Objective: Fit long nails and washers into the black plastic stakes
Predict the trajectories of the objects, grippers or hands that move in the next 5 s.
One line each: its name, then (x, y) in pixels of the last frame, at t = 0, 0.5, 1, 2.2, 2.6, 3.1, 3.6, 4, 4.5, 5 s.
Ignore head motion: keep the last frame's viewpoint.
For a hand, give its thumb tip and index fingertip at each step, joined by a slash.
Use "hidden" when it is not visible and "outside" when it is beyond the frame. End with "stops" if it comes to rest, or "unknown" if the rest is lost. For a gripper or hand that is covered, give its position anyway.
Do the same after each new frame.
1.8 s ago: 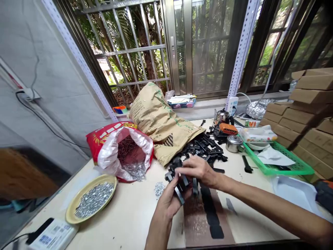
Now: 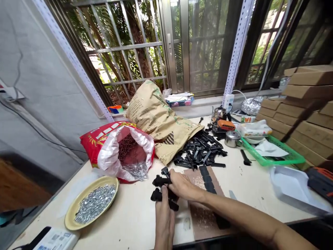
bunch of black plastic stakes: (163, 196) (158, 195) (177, 182) (128, 221) (121, 221) (125, 221) (136, 220) (119, 226) (122, 222) (128, 215)
left hand: (166, 186)/(166, 180) (169, 186)/(165, 180) (188, 181)/(182, 176) (142, 211)/(141, 210) (136, 211)/(135, 215) (139, 213)/(133, 212) (146, 216)/(140, 216) (135, 219)/(134, 216) (136, 213)/(135, 215) (143, 210)/(142, 209)
right hand: (171, 187)/(168, 181) (191, 160)/(189, 162) (185, 180)/(184, 178) (147, 174)/(151, 177) (153, 171)/(154, 173) (139, 187)/(143, 183) (130, 206)/(135, 205) (149, 171)/(152, 174) (149, 174)/(145, 163) (135, 185)/(133, 182)

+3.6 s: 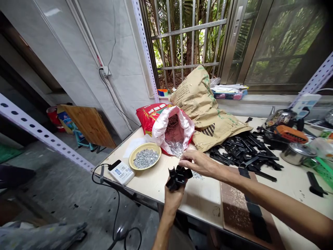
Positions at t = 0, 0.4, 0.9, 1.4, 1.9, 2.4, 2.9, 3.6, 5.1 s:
bunch of black plastic stakes: (178, 178) (165, 176) (167, 175) (174, 173) (168, 174) (177, 172) (164, 173) (167, 171) (168, 170)
left hand: (186, 180)/(181, 177) (178, 177)/(175, 175) (178, 174)/(176, 176) (186, 174)/(183, 173) (177, 173)/(175, 173) (179, 176)/(177, 168) (172, 170)/(168, 168) (177, 171)/(174, 172) (177, 169)/(174, 169)
right hand: (180, 166)/(181, 167) (189, 148)/(190, 152) (190, 150)/(188, 140) (185, 152)/(182, 149) (189, 152)/(189, 154) (189, 155)/(186, 158) (182, 151)/(183, 153) (188, 149)/(187, 149) (182, 154)/(183, 157)

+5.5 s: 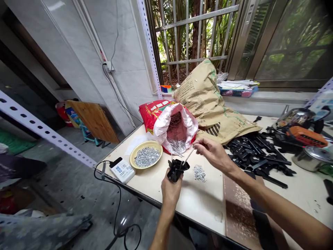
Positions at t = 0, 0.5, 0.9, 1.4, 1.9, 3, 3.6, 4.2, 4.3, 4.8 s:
bunch of black plastic stakes: (176, 170) (189, 173) (187, 171) (210, 172) (214, 167) (200, 171) (186, 168) (190, 176) (189, 171) (190, 170)
left hand: (182, 174)/(177, 168) (196, 178)/(191, 170) (205, 177)/(200, 175) (215, 178)/(212, 177) unknown
right hand: (196, 145)/(193, 146) (198, 168)/(193, 167) (206, 167)/(201, 156) (206, 174)/(201, 163) (210, 172)/(210, 166) (212, 169)/(208, 168) (225, 169)/(220, 162) (228, 172)/(223, 166) (229, 172)/(223, 167) (230, 174)/(224, 168)

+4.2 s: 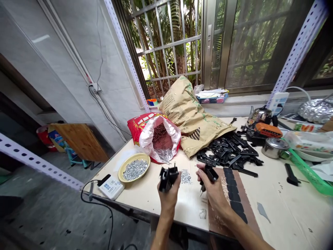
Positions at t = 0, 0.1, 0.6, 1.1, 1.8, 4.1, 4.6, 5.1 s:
bunch of black plastic stakes: (168, 178) (167, 174) (169, 173) (173, 176) (173, 170) (225, 165) (217, 156) (217, 156)
black plastic stake with nail: hidden hidden hidden hidden hidden hidden (225, 183) (223, 175)
left hand: (181, 172)/(179, 177) (181, 172)/(179, 177) (182, 171)/(179, 177) (185, 172)/(184, 175) (190, 170)/(184, 166) (227, 162)/(233, 145) (212, 198)/(214, 178) (194, 180)/(195, 182)
right hand: (199, 169)/(198, 165) (200, 169)/(198, 166) (200, 171)/(198, 166) (203, 166)/(199, 165) (201, 161)/(197, 149) unknown

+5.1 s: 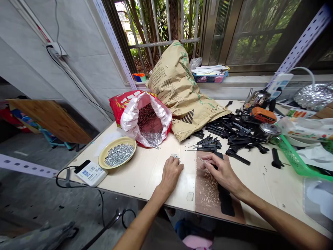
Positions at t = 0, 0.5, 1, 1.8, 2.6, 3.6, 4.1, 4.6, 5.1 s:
black plastic stake with nail: (214, 165) (213, 174) (227, 179) (232, 182) (240, 183) (245, 179) (247, 177) hidden hidden
left hand: (183, 167)/(183, 170) (189, 165)/(189, 165) (197, 170)/(196, 170) (205, 175)/(203, 176) (208, 176)/(205, 172) (208, 183)/(208, 171) (209, 183)/(209, 170) (209, 184)/(210, 172) (175, 167)/(176, 163)
right hand: (205, 163)/(202, 159) (201, 170)/(196, 168) (207, 174)/(203, 172) (210, 178)/(211, 179) (221, 175)/(218, 175) unknown

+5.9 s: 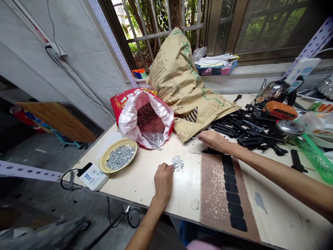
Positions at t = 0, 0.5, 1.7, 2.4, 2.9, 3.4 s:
black plastic stake with nail: (209, 140) (208, 169) (240, 190) (262, 160) (272, 194) (265, 186)
left hand: (173, 168)/(174, 168) (174, 169)/(174, 170) (199, 183)/(198, 182) (225, 194)/(221, 182) (221, 189)/(218, 178) (222, 190)/(219, 178)
right hand: (200, 139)/(197, 140) (189, 171)/(183, 168) (210, 187)/(208, 187) (240, 160)/(240, 162) (247, 190)/(246, 194) (243, 187)/(238, 190)

